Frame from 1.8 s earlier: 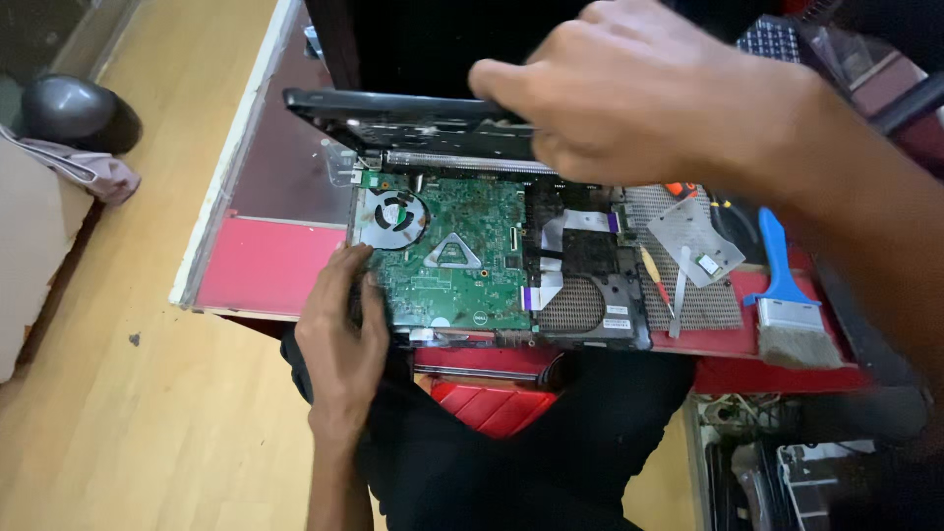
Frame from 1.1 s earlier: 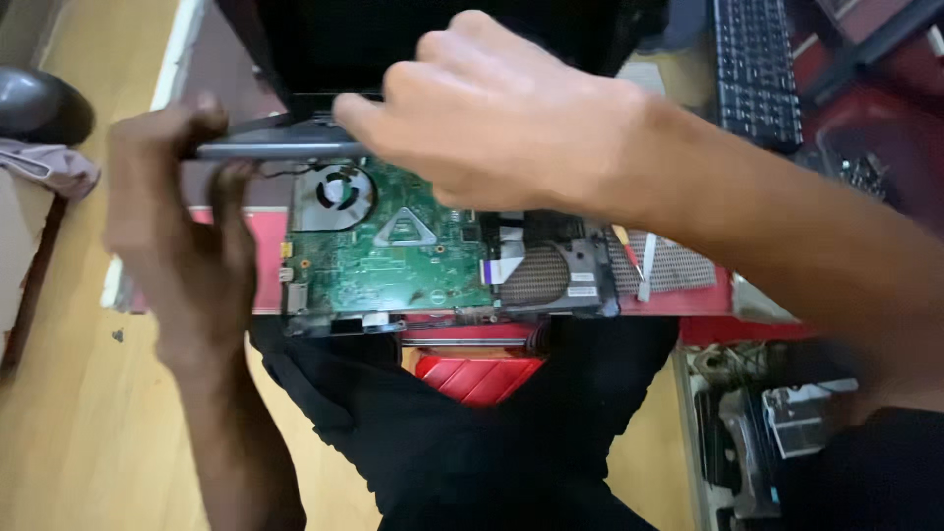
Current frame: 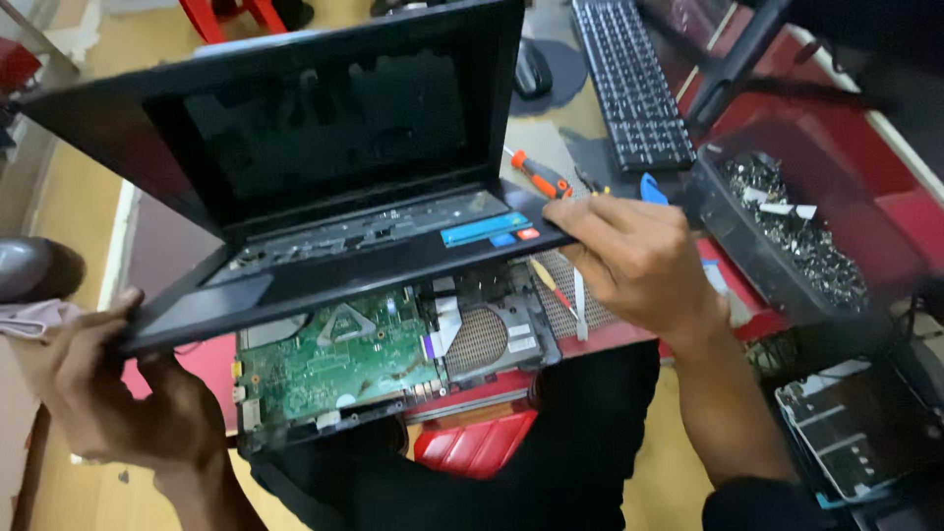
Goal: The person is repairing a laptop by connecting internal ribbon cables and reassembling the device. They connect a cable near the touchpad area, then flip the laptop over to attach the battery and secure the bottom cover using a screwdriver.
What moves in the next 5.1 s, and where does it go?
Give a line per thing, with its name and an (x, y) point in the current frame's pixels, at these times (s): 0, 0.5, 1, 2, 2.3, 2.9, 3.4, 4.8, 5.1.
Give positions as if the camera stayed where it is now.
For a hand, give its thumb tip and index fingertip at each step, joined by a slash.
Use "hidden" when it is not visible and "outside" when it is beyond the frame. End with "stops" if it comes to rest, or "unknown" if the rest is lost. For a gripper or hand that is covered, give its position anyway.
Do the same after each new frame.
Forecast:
black Dell laptop: (357, 239) (352, 241) (362, 266) (368, 283) (371, 280) (369, 283) (369, 280) (352, 279) (348, 277)
left hand: (121, 324)/(116, 330) (121, 328)/(114, 333) (201, 423)/(209, 389) (271, 456)/(259, 388) (281, 453)/(262, 380) (352, 408)/(278, 355) (343, 380)/(284, 329) (247, 421)/(270, 476) (243, 420)/(277, 476)
right hand: (574, 231)/(549, 222) (562, 232)/(547, 219) (576, 336)/(537, 286) (540, 389)/(517, 321) (528, 380)/(513, 324) (479, 302)/(493, 241) (496, 301)/(493, 263) (352, 428)/(328, 405) (370, 431)/(334, 400)

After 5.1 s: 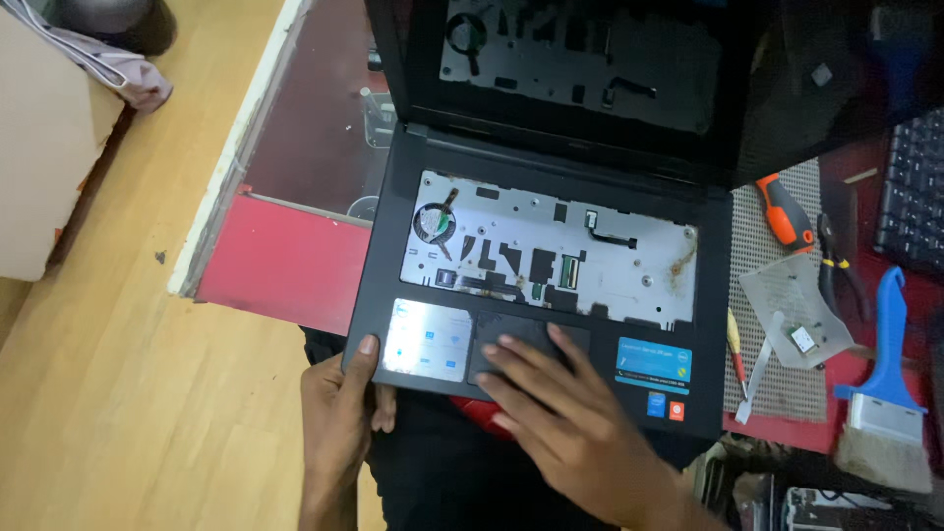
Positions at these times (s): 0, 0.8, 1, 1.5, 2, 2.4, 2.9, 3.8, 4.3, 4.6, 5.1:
touchpad ribbon cable with blue tab: (482, 286) (482, 286) (482, 286) (467, 281) (466, 285) (461, 284) (478, 280) (455, 279) (487, 292) (456, 282) (451, 280)
left hand: (373, 345)/(387, 419) (370, 340)/(401, 400) (318, 329)/(319, 372) (401, 300)/(416, 271) (404, 298)/(415, 272) (402, 303)/(419, 284) (440, 283)/(433, 284) (431, 284)/(435, 274) (422, 282)/(428, 276) (424, 281)/(436, 270) (424, 278)/(434, 281)
right hand: (506, 429)/(488, 384) (495, 219)/(459, 191) (485, 232)/(459, 208) (462, 294)/(469, 286) (470, 284)/(467, 288) (478, 289)/(472, 283) (474, 288)/(469, 267) (469, 283)/(455, 284) (463, 286)/(457, 290) (470, 283)/(459, 292) (469, 282)/(449, 289)

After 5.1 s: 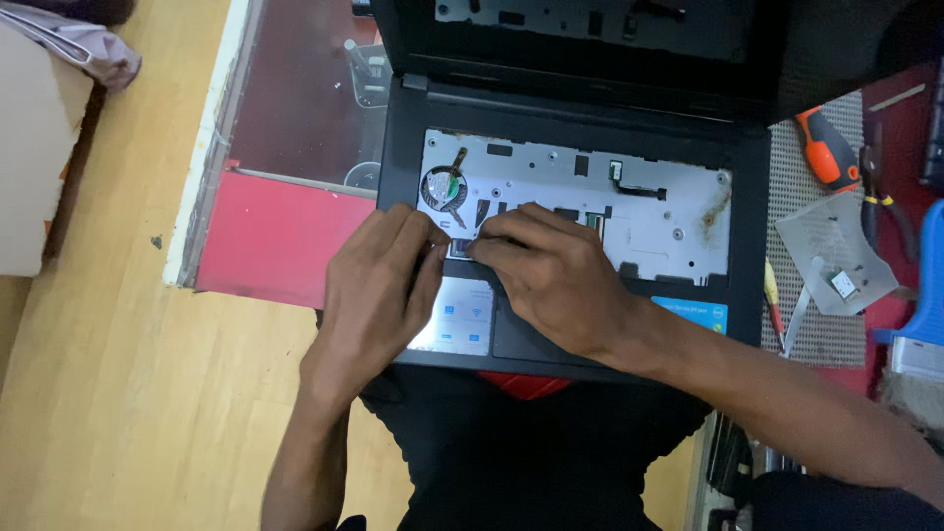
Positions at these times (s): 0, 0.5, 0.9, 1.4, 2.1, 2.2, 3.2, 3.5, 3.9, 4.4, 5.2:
touchpad ribbon cable with blue tab: (469, 249) (464, 248) (465, 248) (466, 248) (469, 250) (468, 249) (472, 250) (491, 255) (492, 256) (488, 251) (498, 251)
left hand: (439, 250)/(451, 253) (436, 247)/(444, 254) (436, 250)/(445, 255) (434, 248)/(445, 255) (430, 252)/(458, 255) (432, 254)/(455, 260) (434, 249)/(451, 249) (433, 249)/(450, 249) (431, 250)/(448, 250) (433, 250)/(449, 249) (417, 279)/(462, 252)
right hand: (489, 251)/(468, 260) (484, 250)/(462, 258) (484, 249)/(461, 256) (484, 254)/(467, 259) (472, 251)/(465, 249) (473, 253)/(466, 245) (472, 251)/(467, 249) (470, 254)/(471, 245) (472, 251)/(470, 246) (485, 236)/(488, 231) (626, 207)/(616, 187)

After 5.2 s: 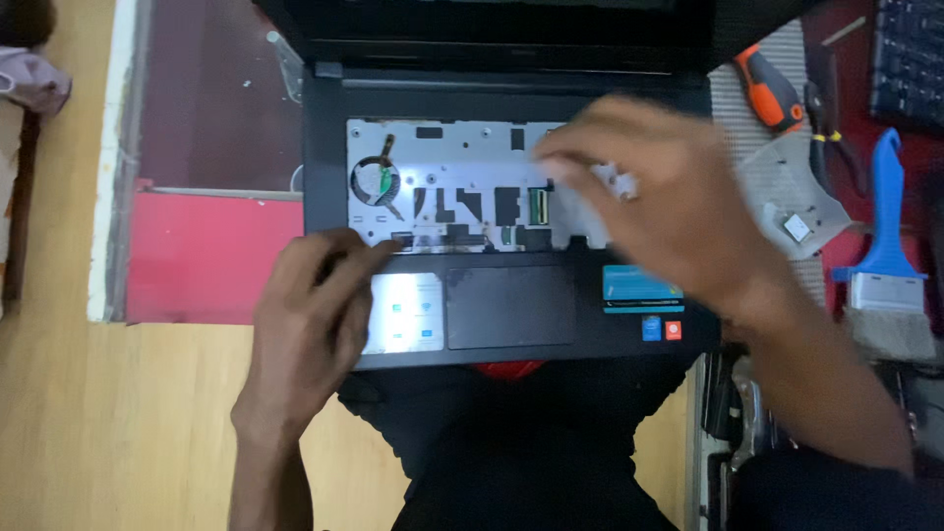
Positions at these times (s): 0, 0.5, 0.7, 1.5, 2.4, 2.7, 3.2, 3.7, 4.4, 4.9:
thin black power-button ribbon cable: (572, 161) (580, 161) (602, 164) (605, 147) (602, 145) (595, 149) (589, 147) (586, 151) stops
left hand: (351, 282)/(394, 248) (347, 242)/(351, 206) (403, 214)/(419, 198) (553, 128)/(545, 131) (545, 129)/(552, 128) (543, 120)/(546, 125) (549, 128)/(547, 128) (548, 129)/(548, 126) (543, 137)/(549, 129) (545, 136)/(547, 130)
right hand: (554, 180)/(542, 159) (552, 180)/(572, 151) (578, 163)/(584, 159) (592, 141)/(576, 135) (591, 145)/(584, 132) (572, 147)/(578, 141) (576, 140)/(580, 146) stops

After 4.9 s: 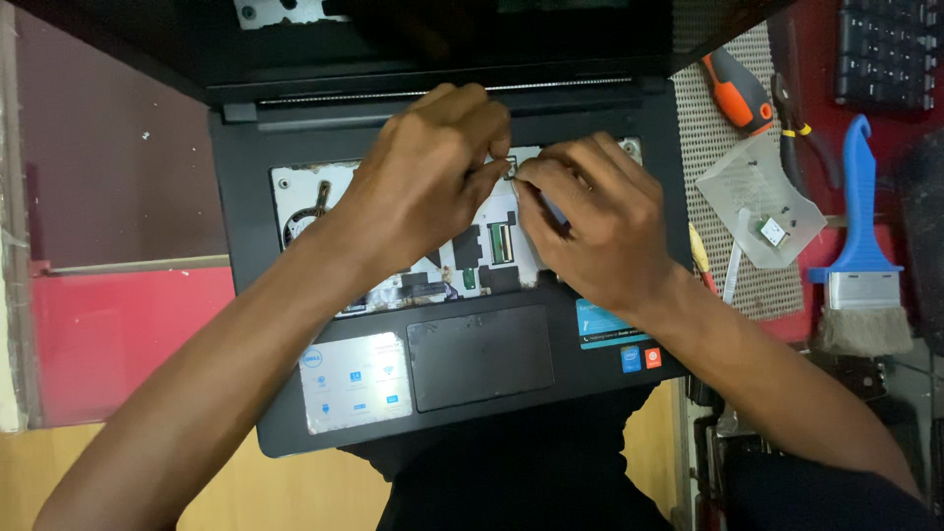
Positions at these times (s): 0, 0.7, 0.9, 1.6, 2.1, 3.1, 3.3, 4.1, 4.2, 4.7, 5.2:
thin black power-button ribbon cable: (534, 189) (515, 171) (514, 172) (518, 171) (527, 180) (511, 175) (534, 178) (512, 171) stops
left hand: (495, 168)/(496, 166) (494, 155)/(495, 167) (492, 157)/(494, 169) (489, 162)/(496, 171) (479, 158)/(496, 171) (492, 154)/(492, 164) (488, 151)/(490, 167) (483, 154)/(490, 168) stops

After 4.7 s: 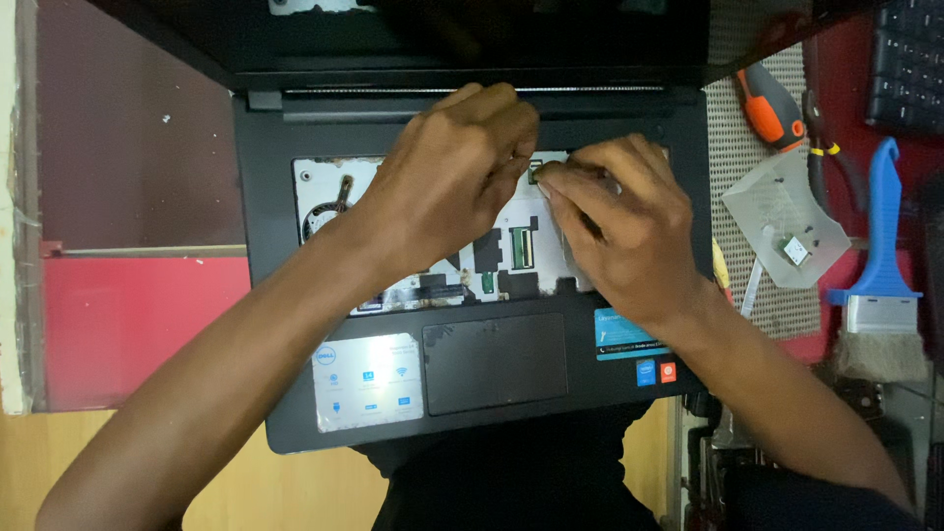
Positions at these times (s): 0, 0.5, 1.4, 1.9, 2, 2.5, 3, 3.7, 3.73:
thin black power-button ribbon cable: (543, 180) (540, 182) (545, 168) (549, 175) (550, 177) (564, 185) (564, 187) (552, 187) (551, 188)
left hand: (511, 158)/(518, 173) (509, 156)/(517, 171) (507, 162)/(516, 175) (494, 170)/(519, 185) (489, 180)/(515, 194) (507, 170)/(544, 178) (504, 182)/(559, 179) (494, 197)/(526, 197) (495, 195)/(526, 194)
right hand: (557, 183)/(547, 181) (549, 181)/(546, 188) (553, 174)/(552, 183) (553, 174)/(552, 173) (553, 177)/(552, 175) (661, 152)/(604, 151) (629, 207)/(592, 171) (622, 216)/(582, 186) (623, 215)/(584, 187)

